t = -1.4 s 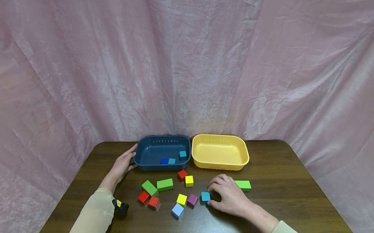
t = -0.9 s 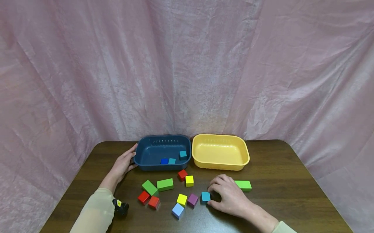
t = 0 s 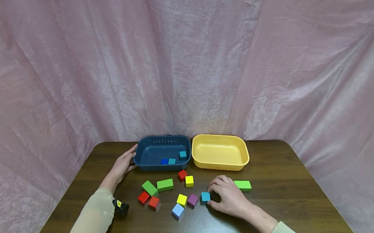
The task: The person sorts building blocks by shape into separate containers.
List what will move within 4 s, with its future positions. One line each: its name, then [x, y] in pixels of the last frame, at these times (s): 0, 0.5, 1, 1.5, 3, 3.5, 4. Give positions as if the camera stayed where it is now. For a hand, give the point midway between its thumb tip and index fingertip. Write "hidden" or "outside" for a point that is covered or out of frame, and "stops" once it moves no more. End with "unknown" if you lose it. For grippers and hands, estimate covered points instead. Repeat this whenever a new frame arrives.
teal cube: [206, 197] [206, 197] [207, 194] [208, 185] [198, 158] [194, 152] [191, 148]
right hand: [206, 198] [206, 198] [207, 195] [209, 186] [199, 159] [194, 153] [191, 148]

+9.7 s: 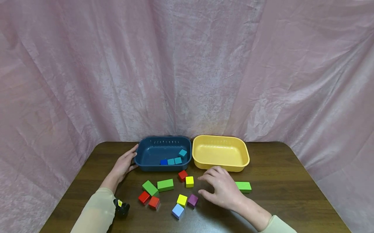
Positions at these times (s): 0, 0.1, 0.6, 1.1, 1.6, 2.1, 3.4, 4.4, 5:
purple cube: [193, 201] [193, 201] [193, 201] [193, 201] [193, 200] [193, 200] [196, 193] [197, 166] [194, 154]
right hand: [196, 185] [196, 187] [194, 196] [193, 201] [193, 202] [194, 202] [196, 193] [198, 167] [195, 155]

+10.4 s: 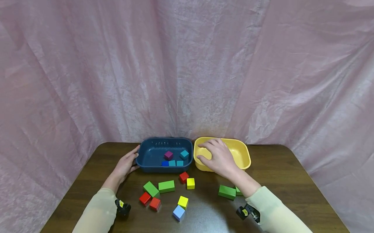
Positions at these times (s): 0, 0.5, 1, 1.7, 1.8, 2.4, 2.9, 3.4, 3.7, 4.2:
right hand: [196, 152] [197, 158] [196, 164] [193, 175] [193, 177] [191, 183] stops

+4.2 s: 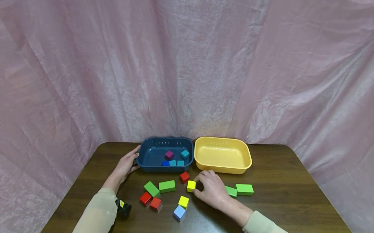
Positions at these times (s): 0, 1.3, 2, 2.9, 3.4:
yellow cube: [191, 186] [196, 166] [196, 158] [194, 149] [189, 148]
right hand: [193, 185] [197, 167] [198, 158] [195, 149] [190, 148]

